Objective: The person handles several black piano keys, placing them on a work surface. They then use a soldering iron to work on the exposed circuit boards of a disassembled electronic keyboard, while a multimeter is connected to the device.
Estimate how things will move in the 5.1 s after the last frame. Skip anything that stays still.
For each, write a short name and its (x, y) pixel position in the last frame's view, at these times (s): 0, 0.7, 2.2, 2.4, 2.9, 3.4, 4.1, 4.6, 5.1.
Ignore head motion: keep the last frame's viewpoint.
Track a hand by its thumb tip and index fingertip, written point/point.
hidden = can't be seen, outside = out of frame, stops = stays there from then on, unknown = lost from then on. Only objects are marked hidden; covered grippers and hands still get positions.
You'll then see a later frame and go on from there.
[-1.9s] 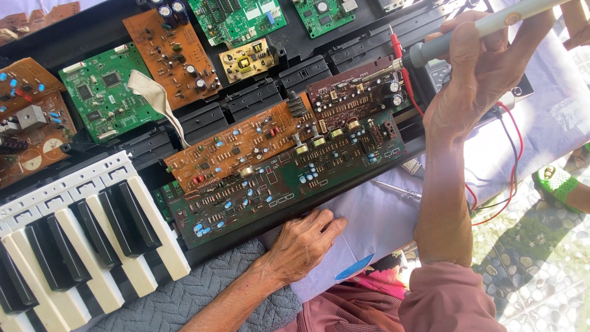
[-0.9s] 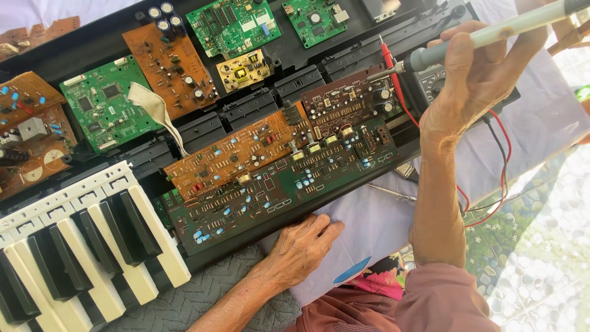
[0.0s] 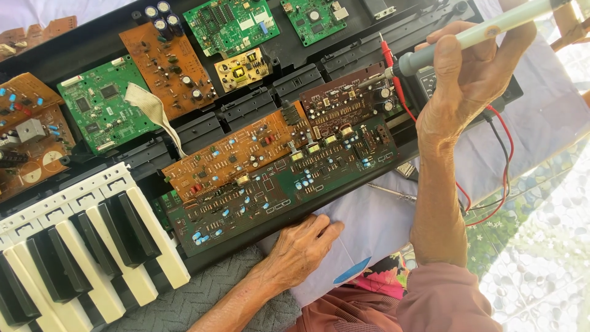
white and gray soldering iron: (459, 42) (459, 44) (454, 44) (436, 48) (420, 51) (432, 40) (425, 47) (420, 53) (415, 57)
right hand: (448, 35)/(501, 10) (450, 36)/(504, 8) (457, 32)/(501, 3) (431, 39)/outside (414, 46)/(452, 8) (404, 52)/outside (404, 50)/(422, 27) (402, 57)/(422, 31) (399, 61)/(417, 33)

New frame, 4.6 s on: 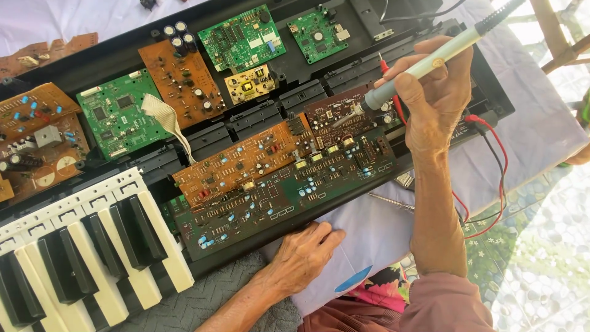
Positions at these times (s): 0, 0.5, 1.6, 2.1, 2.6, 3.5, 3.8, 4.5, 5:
white and gray soldering iron: (418, 71) (413, 74) (404, 79) (396, 83) (398, 81) (383, 89) (385, 89) (387, 84) (392, 85)
right hand: (401, 74)/(419, 51) (398, 77)/(415, 54) (389, 82)/(406, 54) (380, 89)/(395, 62) (389, 84)/(405, 57) (368, 96)/(381, 68) (375, 94)/(389, 66) (374, 90)/(391, 66) (379, 89)/(396, 64)

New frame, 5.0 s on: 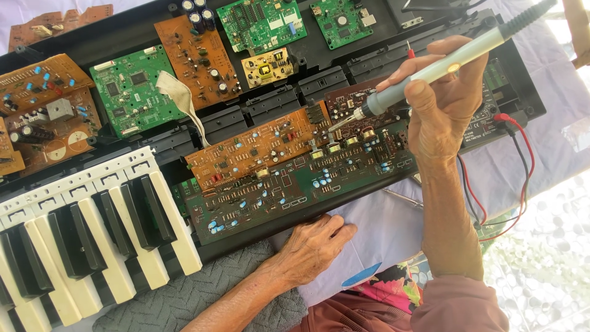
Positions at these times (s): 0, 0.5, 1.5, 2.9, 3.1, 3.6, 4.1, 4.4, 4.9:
white and gray soldering iron: (427, 77) (414, 84) (434, 73) (371, 99) (376, 96) (381, 96) (387, 91) stops
right hand: (413, 80)/(433, 54) (397, 91)/(417, 62) (419, 74)/(444, 47) (352, 104)/(368, 88) (357, 101)/(373, 86) (364, 101)/(381, 84) (375, 88)/(396, 81) stops

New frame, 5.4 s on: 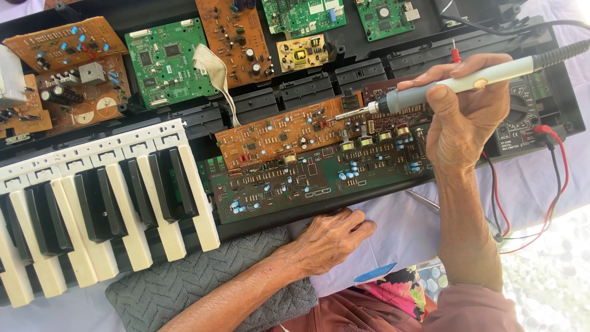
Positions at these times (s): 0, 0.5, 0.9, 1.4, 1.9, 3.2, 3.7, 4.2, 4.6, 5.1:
white and gray soldering iron: (447, 88) (435, 93) (427, 96) (415, 101) (412, 101) (411, 105) (410, 106) (416, 105) (407, 108) (404, 109)
right hand: (436, 84)/(457, 76) (417, 93)/(438, 80) (408, 98)/(428, 83) (396, 104)/(418, 89) (397, 105)/(418, 91) (393, 111)/(414, 95) (396, 112)/(413, 94) (396, 108)/(416, 90) (394, 114)/(407, 96) (391, 117)/(406, 97)

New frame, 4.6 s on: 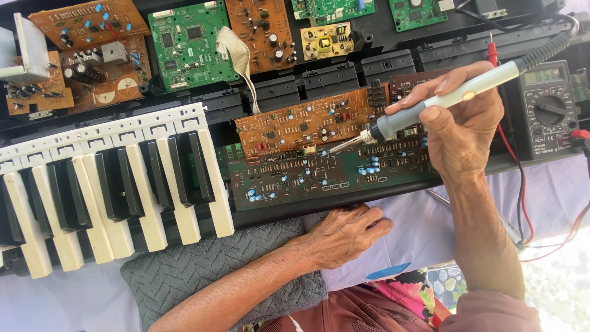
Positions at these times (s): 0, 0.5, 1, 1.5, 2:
white and gray soldering iron: (441, 103) (437, 104) (388, 110) (384, 102) (370, 115)
right hand: (426, 109)/(441, 90) (422, 112)/(439, 92) (367, 118)/(386, 99) (363, 103)/(379, 91) (355, 120)/(369, 107)

